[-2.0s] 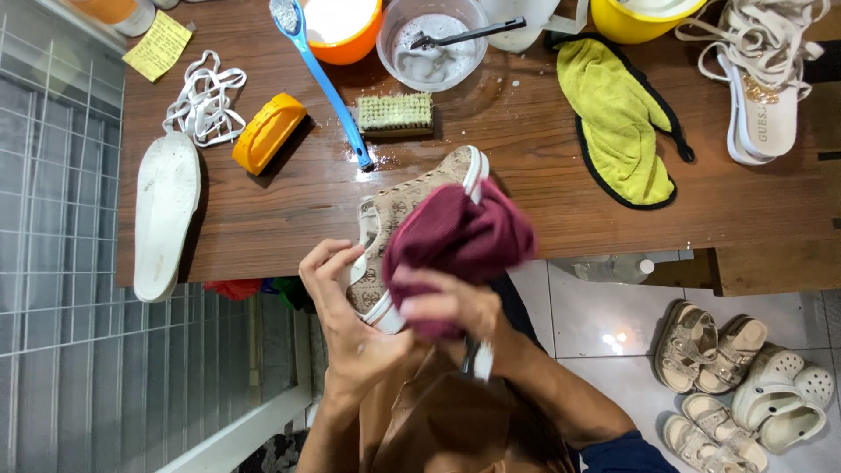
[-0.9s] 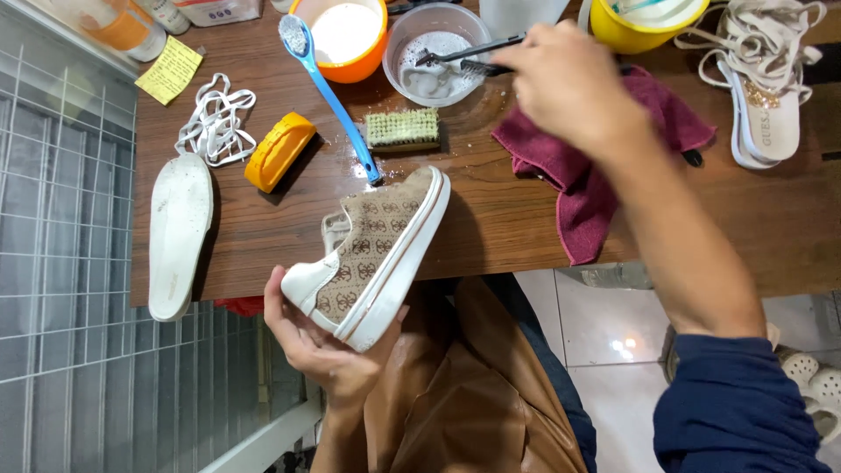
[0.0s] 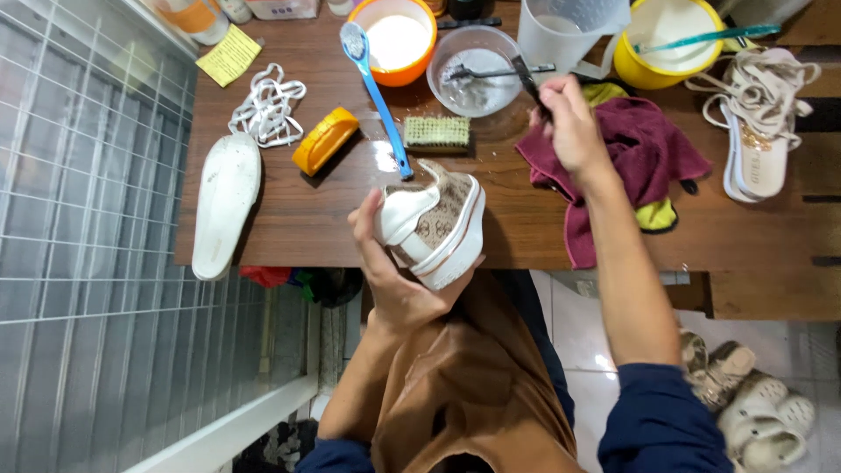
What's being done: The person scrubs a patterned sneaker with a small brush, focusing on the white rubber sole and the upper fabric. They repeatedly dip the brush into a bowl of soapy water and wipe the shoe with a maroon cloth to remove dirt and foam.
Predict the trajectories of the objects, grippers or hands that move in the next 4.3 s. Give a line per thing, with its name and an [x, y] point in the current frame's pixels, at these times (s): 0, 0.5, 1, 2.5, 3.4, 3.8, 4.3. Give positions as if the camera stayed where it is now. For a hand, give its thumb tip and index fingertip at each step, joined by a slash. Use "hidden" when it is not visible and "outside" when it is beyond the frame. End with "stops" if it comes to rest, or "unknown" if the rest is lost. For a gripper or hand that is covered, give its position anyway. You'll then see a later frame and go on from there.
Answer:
beige patterned sneaker with white sole: [432, 226] [464, 233] [454, 224] [423, 219] [433, 217] stops
black scrubbing brush with white bristles: [534, 92] [529, 244] [505, 237] [514, 183] [501, 238] [524, 189] [510, 209]
left hand: [476, 258]/[373, 194] [511, 264]/[433, 200] [498, 251]/[418, 197] [470, 250]/[367, 201] [487, 266]/[374, 201] [475, 243]/[373, 199] [473, 246]/[370, 201]
right hand: [547, 94]/[537, 97] [512, 223]/[535, 239] [482, 215]/[506, 233] [500, 162]/[520, 186] [487, 217]/[512, 239] [516, 169]/[527, 192] [496, 183]/[508, 214]

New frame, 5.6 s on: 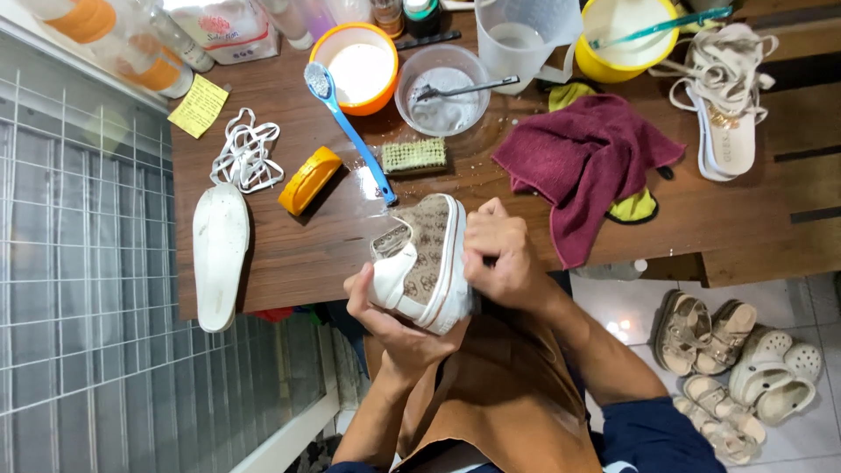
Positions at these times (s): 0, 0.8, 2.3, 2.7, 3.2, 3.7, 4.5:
beige patterned sneaker with white sole: [420, 263] [421, 263] [425, 262] [427, 262] [427, 260] [435, 260] [442, 252]
black scrubbing brush with white bristles: [484, 263] [488, 260] [487, 240] [494, 213] [490, 224] [497, 272] [510, 271]
left hand: [470, 295]/[367, 269] [471, 295]/[364, 273] [478, 299]/[371, 270] [479, 297]/[374, 268] [475, 292]/[372, 267] [484, 297]/[380, 269] [505, 298]/[394, 251]
right hand: [457, 246]/[483, 272] [465, 241]/[488, 268] [466, 220]/[483, 245] [483, 200]/[496, 221] [476, 211]/[490, 233] [468, 257]/[496, 278] [489, 256]/[511, 274]

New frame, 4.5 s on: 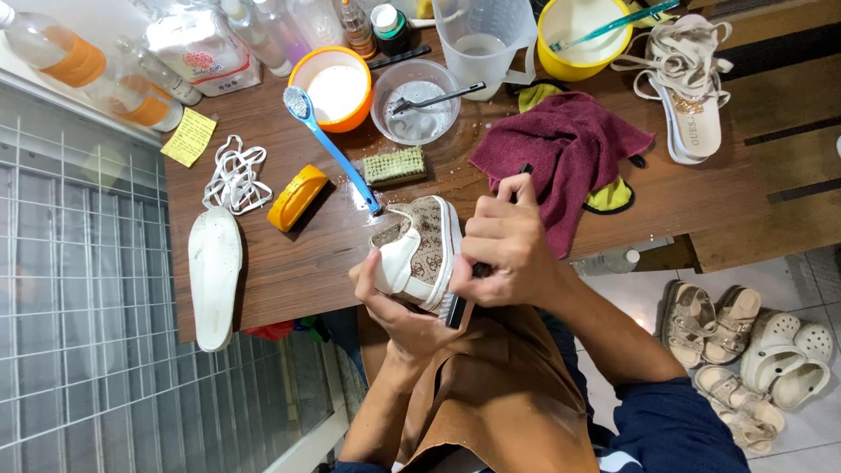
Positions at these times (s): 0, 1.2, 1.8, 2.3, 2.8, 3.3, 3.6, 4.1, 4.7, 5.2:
black scrubbing brush with white bristles: [481, 265] [471, 251] [497, 202] [502, 203] [506, 198] [499, 207] [491, 237] [491, 239] [488, 200] [478, 203]
left hand: [481, 292]/[370, 255] [473, 263]/[366, 229] [456, 251]/[359, 222] [463, 255]/[361, 227] [466, 252]/[364, 227] [462, 248]/[366, 224] [475, 262]/[363, 225] [472, 265]/[368, 232] [454, 255]/[353, 234] [454, 256]/[353, 237]
right hand: [459, 252]/[483, 268] [456, 232]/[479, 244] [464, 202]/[496, 221] [482, 184]/[507, 200] [489, 181]/[511, 197] [480, 192]/[503, 207] [476, 215]/[499, 233] [473, 224]/[497, 238] [466, 185]/[487, 202] [456, 194]/[477, 210]

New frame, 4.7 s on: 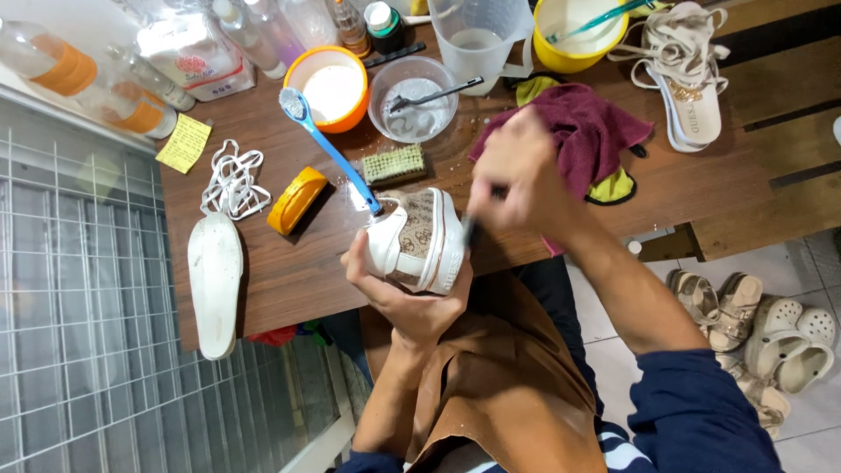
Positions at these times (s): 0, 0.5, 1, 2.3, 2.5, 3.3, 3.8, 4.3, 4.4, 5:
beige patterned sneaker with white sole: [414, 240] [416, 241] [414, 244] [407, 255] [406, 257] [415, 252] [401, 254] [422, 230] [404, 229] [402, 248]
maroon cloth: [565, 139] [565, 139] [565, 139] [565, 139] [565, 139] [565, 139] [567, 132] [525, 155] [459, 187] [474, 202]
black scrubbing brush with white bristles: [494, 194] [483, 199] [476, 219] [481, 221] [479, 197] [477, 240] [507, 161] [554, 277] [485, 297] [473, 276]
left hand: [461, 252]/[359, 234] [461, 253]/[359, 237] [457, 256]/[352, 243] [450, 278]/[343, 275] [450, 272]/[347, 266] [475, 287]/[371, 265] [445, 271]/[338, 263] [469, 269]/[368, 207] [463, 255]/[372, 209] [455, 269]/[360, 226]
right hand: [471, 181]/[493, 197] [460, 190]/[482, 206] [450, 209]/[477, 228] [458, 214]/[480, 235] [462, 195]/[482, 209] [443, 231]/[472, 249] [512, 140]/[507, 155] [482, 243]/[489, 243] [437, 286]/[425, 265] [439, 266]/[432, 244]

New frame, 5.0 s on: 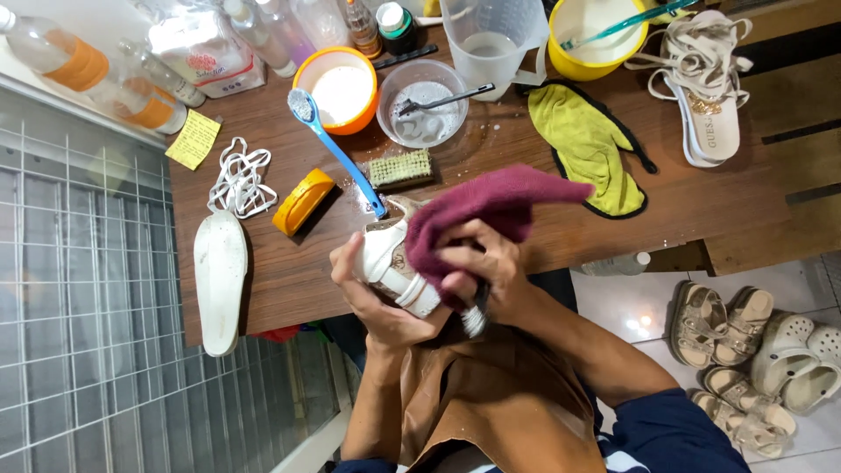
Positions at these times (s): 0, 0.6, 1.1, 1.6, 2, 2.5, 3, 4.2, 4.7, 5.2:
beige patterned sneaker with white sole: [402, 260] [381, 262] [371, 262] [356, 275] [365, 280] [393, 263] [416, 277] [413, 278] [410, 275] [418, 277]
maroon cloth: [476, 221] [460, 191] [446, 226] [521, 168] stops
black scrubbing brush with white bristles: [473, 292] [458, 230] [464, 219] [570, 114] [456, 106] [480, 120] [495, 243] [482, 252] [475, 261] [490, 249]
left hand: [456, 283]/[360, 237] [423, 291]/[315, 248] [418, 291]/[300, 251] [409, 287]/[287, 264] [415, 281]/[303, 261] [439, 261]/[342, 240] [476, 268]/[386, 248] [461, 272]/[373, 257] [466, 267]/[379, 251] [456, 276]/[375, 258]
right hand: [439, 281]/[433, 257] [451, 220]/[444, 206] [455, 218]/[446, 201] [551, 123]/[563, 99] [463, 108]/[460, 112] [483, 137]/[472, 123] [474, 223]/[498, 235] [464, 236]/[483, 243] [465, 244]/[482, 253] [477, 233]/[497, 242]

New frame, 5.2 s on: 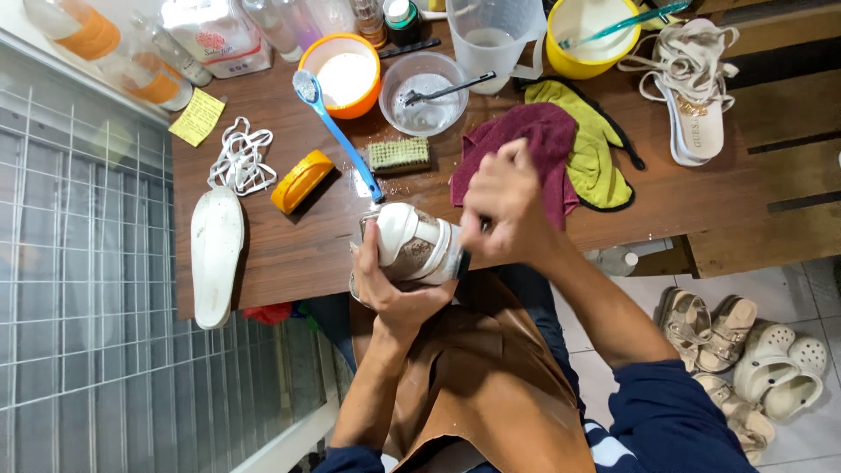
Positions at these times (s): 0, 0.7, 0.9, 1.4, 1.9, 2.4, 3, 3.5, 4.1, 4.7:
black scrubbing brush with white bristles: [481, 227] [485, 230] [488, 212] [495, 204] [495, 212] [501, 209] [497, 236] [500, 240] [482, 247] [476, 192]
left hand: [447, 249]/[370, 226] [452, 254]/[370, 233] [465, 247]/[374, 224] [461, 246]/[375, 225] [457, 248]/[378, 227] [468, 247]/[385, 223] [465, 248]/[381, 224] [455, 249]/[381, 222] [471, 236]/[377, 203] [437, 222]/[369, 184]
right hand: [469, 211]/[488, 221] [470, 215]/[486, 225] [469, 197]/[491, 208] [484, 187]/[500, 203] [478, 197]/[495, 211] [485, 191]/[502, 208] [478, 222]/[496, 235] [485, 220]/[504, 233] [490, 190]/[490, 195] [464, 182]/[480, 192]

